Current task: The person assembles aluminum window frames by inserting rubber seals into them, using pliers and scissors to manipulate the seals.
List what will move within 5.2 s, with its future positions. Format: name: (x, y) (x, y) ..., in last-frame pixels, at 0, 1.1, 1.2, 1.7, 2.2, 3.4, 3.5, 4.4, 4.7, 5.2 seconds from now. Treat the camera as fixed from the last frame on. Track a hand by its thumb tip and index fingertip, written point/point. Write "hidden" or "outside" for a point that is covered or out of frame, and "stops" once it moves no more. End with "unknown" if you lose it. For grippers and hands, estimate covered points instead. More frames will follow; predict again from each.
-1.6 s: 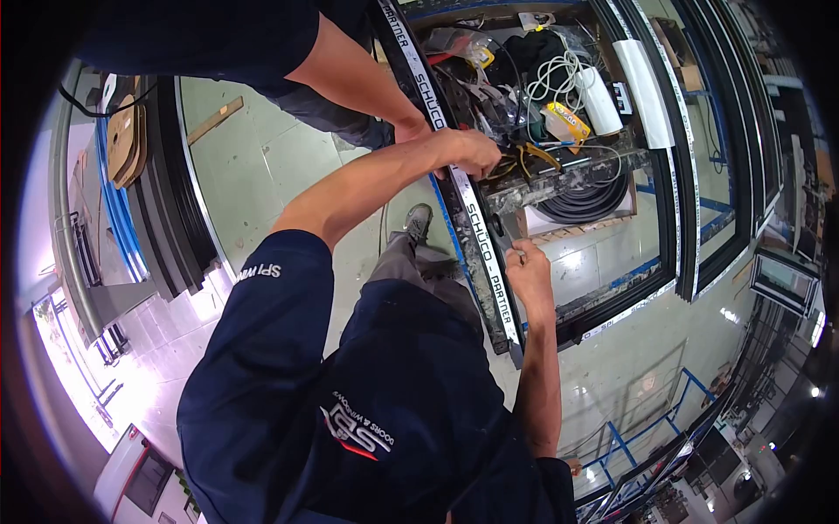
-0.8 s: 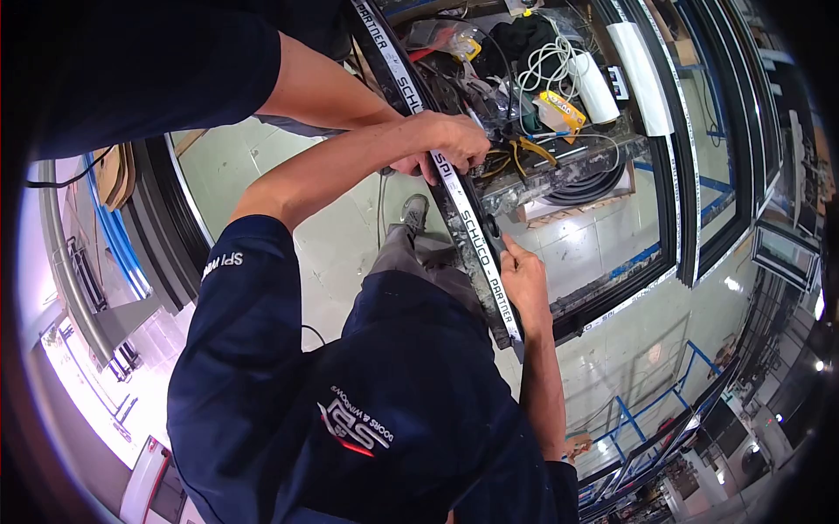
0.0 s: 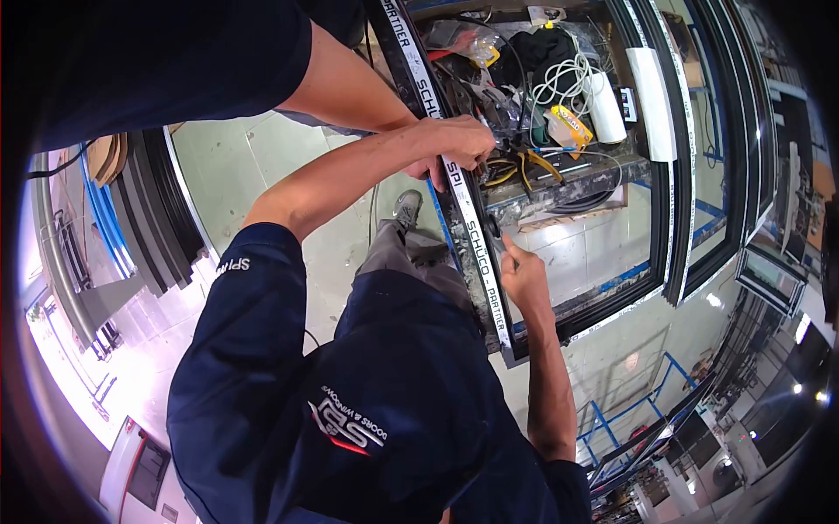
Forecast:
gray seal roller tool: (501, 244) (500, 247) (497, 229) (505, 258) (495, 222) (489, 199) (497, 228) (488, 184) (488, 185) (531, 223)
black rubber seal strip: (476, 173) (470, 163) (471, 164) (474, 164) (471, 164) (469, 153) (472, 153) (466, 143) (466, 146) (475, 166)
left hand: (468, 163)/(472, 161) (465, 152)/(466, 149) (465, 153)/(466, 150) (465, 155)/(469, 151) (463, 156)/(469, 154) (459, 144)/(461, 141) (460, 142)/(463, 139) (455, 131)/(459, 130) (459, 131)/(460, 129) (469, 159)/(474, 155)
right hand: (508, 250)/(505, 232) (509, 254)/(506, 236) (506, 238)/(503, 221) (510, 260)/(506, 246) (502, 230)/(499, 215) (497, 209)/(492, 196) (503, 226)/(499, 212) (496, 194)/(489, 179) (495, 193)/(492, 175) (547, 238)/(546, 226)

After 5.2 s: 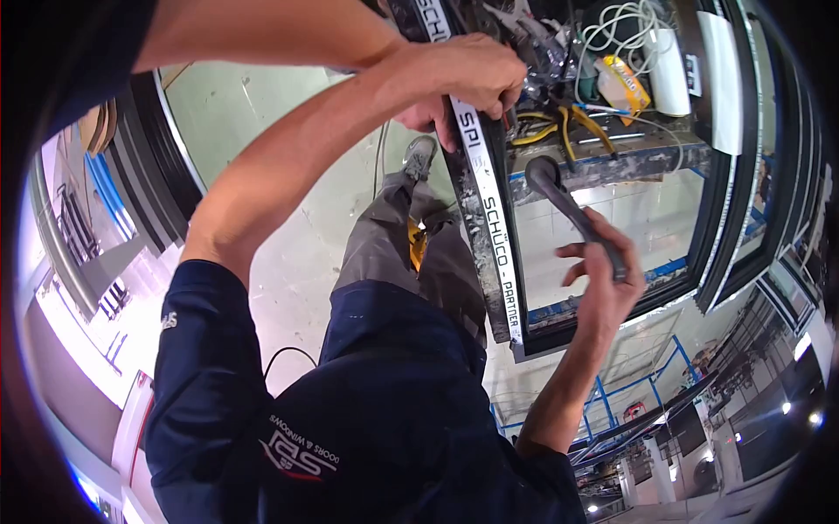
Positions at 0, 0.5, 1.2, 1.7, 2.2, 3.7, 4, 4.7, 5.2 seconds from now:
gray seal roller tool: (577, 217) (571, 240) (534, 220) (527, 213) (523, 197) (530, 192) (528, 191) (522, 170) (524, 184)
black rubber seal strip: (501, 121) (510, 169) (506, 169) (503, 169) (500, 164) (501, 155) (499, 150) (494, 132) (492, 118)
left hand: (493, 110)/(500, 104) (507, 163)/(504, 157) (508, 167)/(507, 159) (501, 164)/(503, 160) (502, 158)/(496, 153) (498, 146)/(495, 140) (497, 139)/(494, 134) (484, 122)/(486, 118) (476, 106)/(487, 105)
right hand: (596, 244)/(597, 225) (656, 255)/(614, 257) (585, 255)/(555, 247) (573, 249)/(551, 246) (574, 226)/(549, 226) (586, 230)/(553, 229) (584, 228)/(550, 227) (584, 198)/(550, 199) (583, 210)/(554, 211)

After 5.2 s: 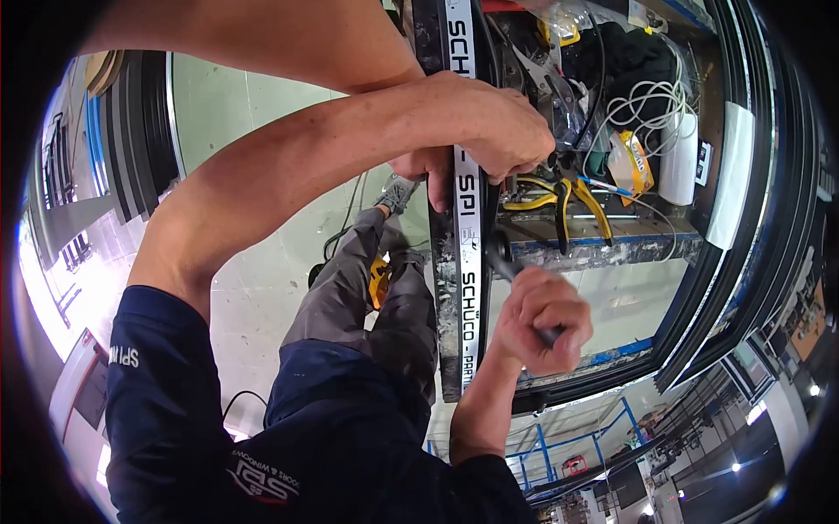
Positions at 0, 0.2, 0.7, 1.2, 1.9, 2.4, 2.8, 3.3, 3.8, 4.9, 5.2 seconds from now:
gray seal roller tool: (518, 279) (522, 250) (524, 270) (522, 237) (523, 214) (525, 291) (529, 282) (519, 317) (513, 351) (516, 382) (512, 361)
black rubber seal strip: (494, 183) (494, 174) (495, 164) (495, 159) (494, 131) (497, 163) (495, 206) (494, 215) (499, 219) (504, 283) (506, 281)
left hand: (480, 165)/(492, 167) (492, 167)/(493, 160) (489, 157)/(489, 150) (487, 155)/(489, 148) (487, 121)/(491, 121) (491, 153)/(495, 145) (496, 195)/(495, 188) (492, 204)/(496, 191) (491, 211)/(494, 192) (494, 283)/(495, 262) (496, 285)/(495, 263)
right hand: (578, 324)/(543, 314) (583, 299)/(547, 292) (582, 310)/(547, 303) (576, 281)/(546, 275) (594, 247)/(554, 245) (576, 327)/(541, 319) (588, 324)/(549, 312) (558, 367)/(524, 351) (537, 398)/(513, 379) (547, 420)/(525, 403) (548, 400)/(524, 382)

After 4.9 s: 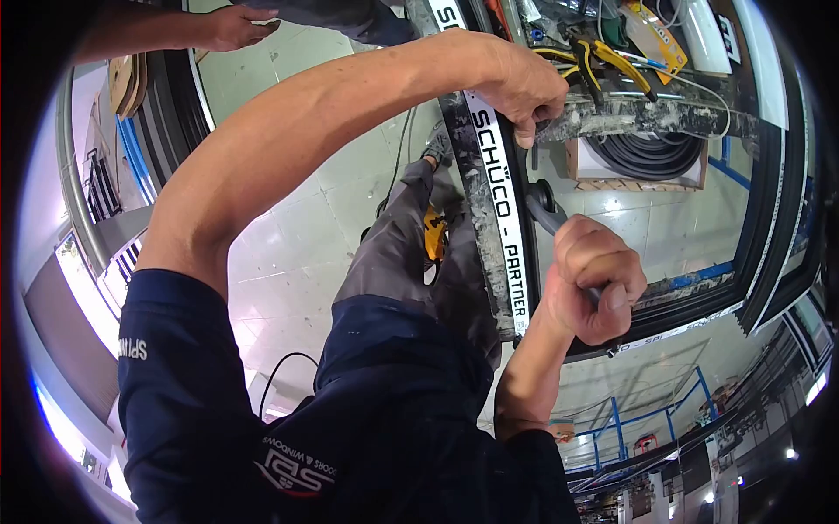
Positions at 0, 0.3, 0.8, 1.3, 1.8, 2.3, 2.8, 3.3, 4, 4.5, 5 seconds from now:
gray seal roller tool: (564, 232) (547, 188) (548, 150) (589, 181) (542, 198) (533, 145) (512, 145) (551, 182) (559, 233) stops
black rubber seal strip: (535, 141) (535, 134) (520, 126) (519, 119) (517, 119) (515, 120) (509, 104) (515, 127) (521, 142) (525, 145) (518, 147)
left hand: (523, 143)/(517, 116) (525, 141)/(517, 116) (514, 123)/(515, 113) (519, 113)/(523, 97) (509, 114)/(508, 97) (508, 122)/(509, 104) (502, 102)/(503, 87) (512, 130)/(508, 103) (514, 135)/(512, 106) (521, 152)/(512, 108) (518, 147)/(515, 108)
right hand: (622, 292)/(586, 276) (616, 240)/(576, 229) (601, 199)/(564, 207) (593, 217)/(558, 219) (583, 236)/(561, 241) (599, 167)/(558, 180) (559, 172)/(524, 188) (622, 227)/(580, 210) (571, 270)/(568, 258) (556, 256)/(574, 234) (559, 255)/(570, 228)

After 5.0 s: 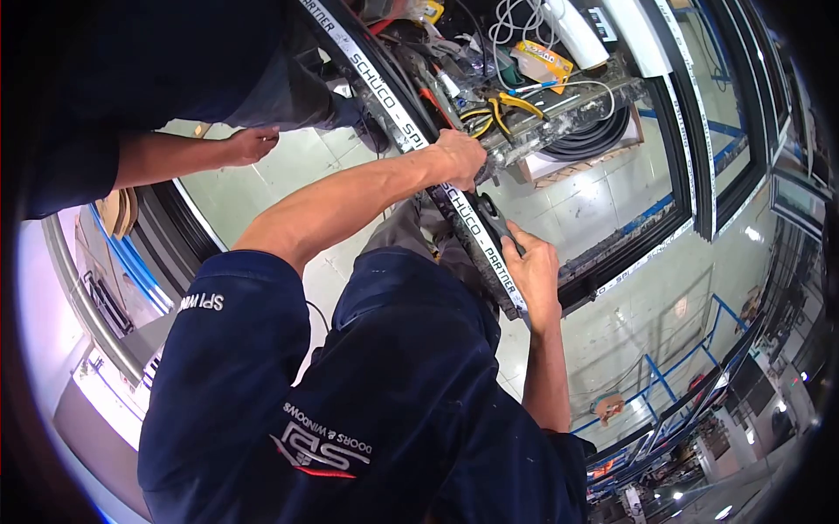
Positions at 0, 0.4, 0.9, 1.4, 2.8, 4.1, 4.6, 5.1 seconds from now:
gray seal roller tool: (505, 232) (501, 227) (498, 218) (476, 186) (484, 178) (461, 155) stops
black rubber seal strip: (471, 190) (466, 173) (450, 149) (435, 129) (431, 114) stops
left hand: (470, 190)/(461, 167) (460, 173)/(459, 160) (443, 145)/(446, 134) (430, 122)/(434, 115) (421, 109)/(422, 101) stops
right hand: (510, 242)/(512, 225) (506, 237)/(511, 225) (504, 228)/(505, 208) (479, 192)/(482, 177) (490, 187)/(496, 191) (460, 155)/(461, 158) stops

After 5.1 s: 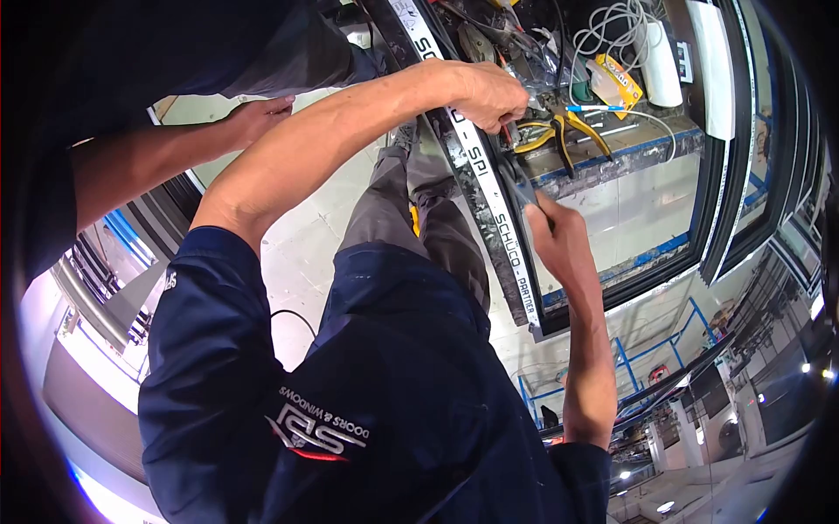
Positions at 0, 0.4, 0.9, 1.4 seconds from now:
gray seal roller tool: (531, 198) (531, 192) (530, 195) (554, 202)
right hand: (535, 208)/(528, 203) (534, 203)/(527, 196) (537, 210)/(527, 199) (558, 229)/(568, 213)

